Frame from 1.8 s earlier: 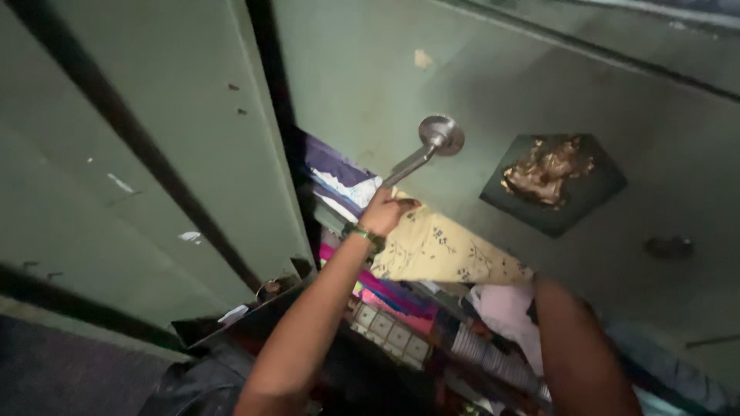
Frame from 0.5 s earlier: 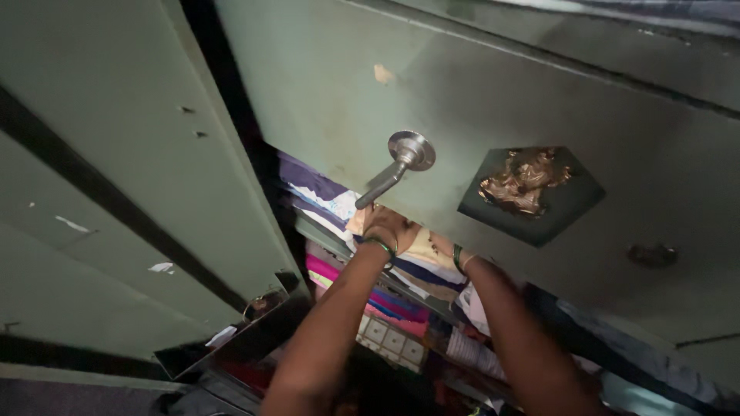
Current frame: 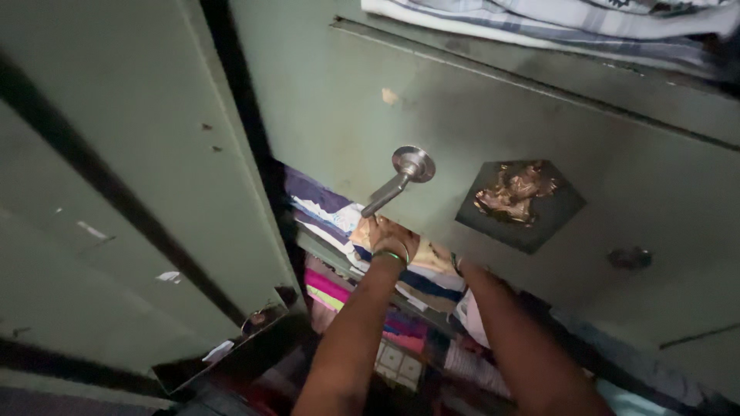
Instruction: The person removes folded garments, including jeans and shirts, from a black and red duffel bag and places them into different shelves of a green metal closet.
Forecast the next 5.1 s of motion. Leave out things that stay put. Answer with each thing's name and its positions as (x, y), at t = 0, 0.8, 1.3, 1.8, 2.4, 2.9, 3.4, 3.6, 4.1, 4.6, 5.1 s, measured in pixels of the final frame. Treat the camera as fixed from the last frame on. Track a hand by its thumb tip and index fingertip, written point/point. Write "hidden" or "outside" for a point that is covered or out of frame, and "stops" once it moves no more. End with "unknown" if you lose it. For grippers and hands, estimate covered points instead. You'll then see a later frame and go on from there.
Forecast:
yellow floral folded garment: (421, 252) (394, 251) (375, 324) stops
left hand: (415, 229)/(407, 211) (347, 347)/(338, 311) (301, 374)/(292, 343) (295, 396)/(287, 376) outside outside/(302, 401) outside/(304, 413) outside outside/(264, 400) (97, 390)/(152, 350) outside
right hand: (445, 222)/(452, 214) (422, 224)/(434, 205) (355, 369)/(348, 339) outside unknown

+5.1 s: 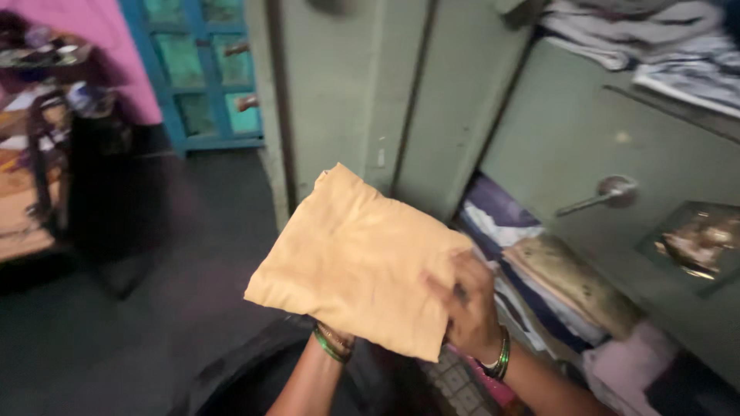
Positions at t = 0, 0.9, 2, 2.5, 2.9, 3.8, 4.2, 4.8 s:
plain peach folded garment: (361, 263) (289, 356) (323, 411) (317, 405) (305, 391) (305, 391) hidden hidden
left hand: (341, 256)/(373, 247) (197, 369)/(233, 348) (299, 378)/(304, 360) (306, 387)/(313, 356) (301, 378)/(310, 352) (472, 341)/(492, 310) (593, 319)/(626, 296) outside
right hand: (430, 302)/(429, 274) (334, 319)/(321, 322) outside outside/(328, 411) (327, 413)/(319, 403) (475, 344)/(467, 339) (610, 326)/(607, 315) outside

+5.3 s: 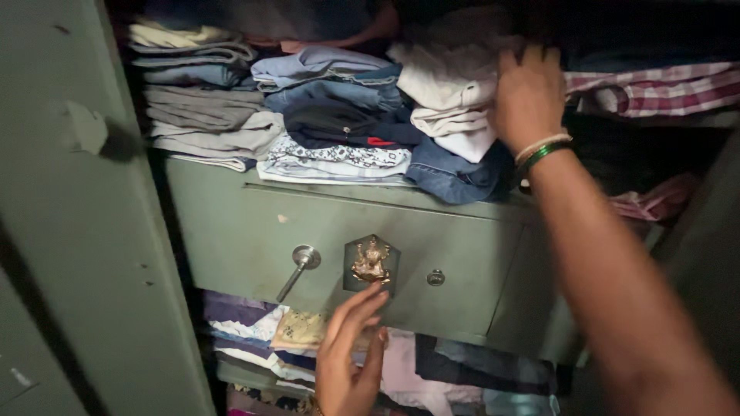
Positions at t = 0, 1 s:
off-white folded garment: (453, 67) (472, 60)
left hand: (377, 329)/(381, 294) (350, 357)/(354, 323)
right hand: (503, 101)/(504, 64) (532, 52)/(535, 36)

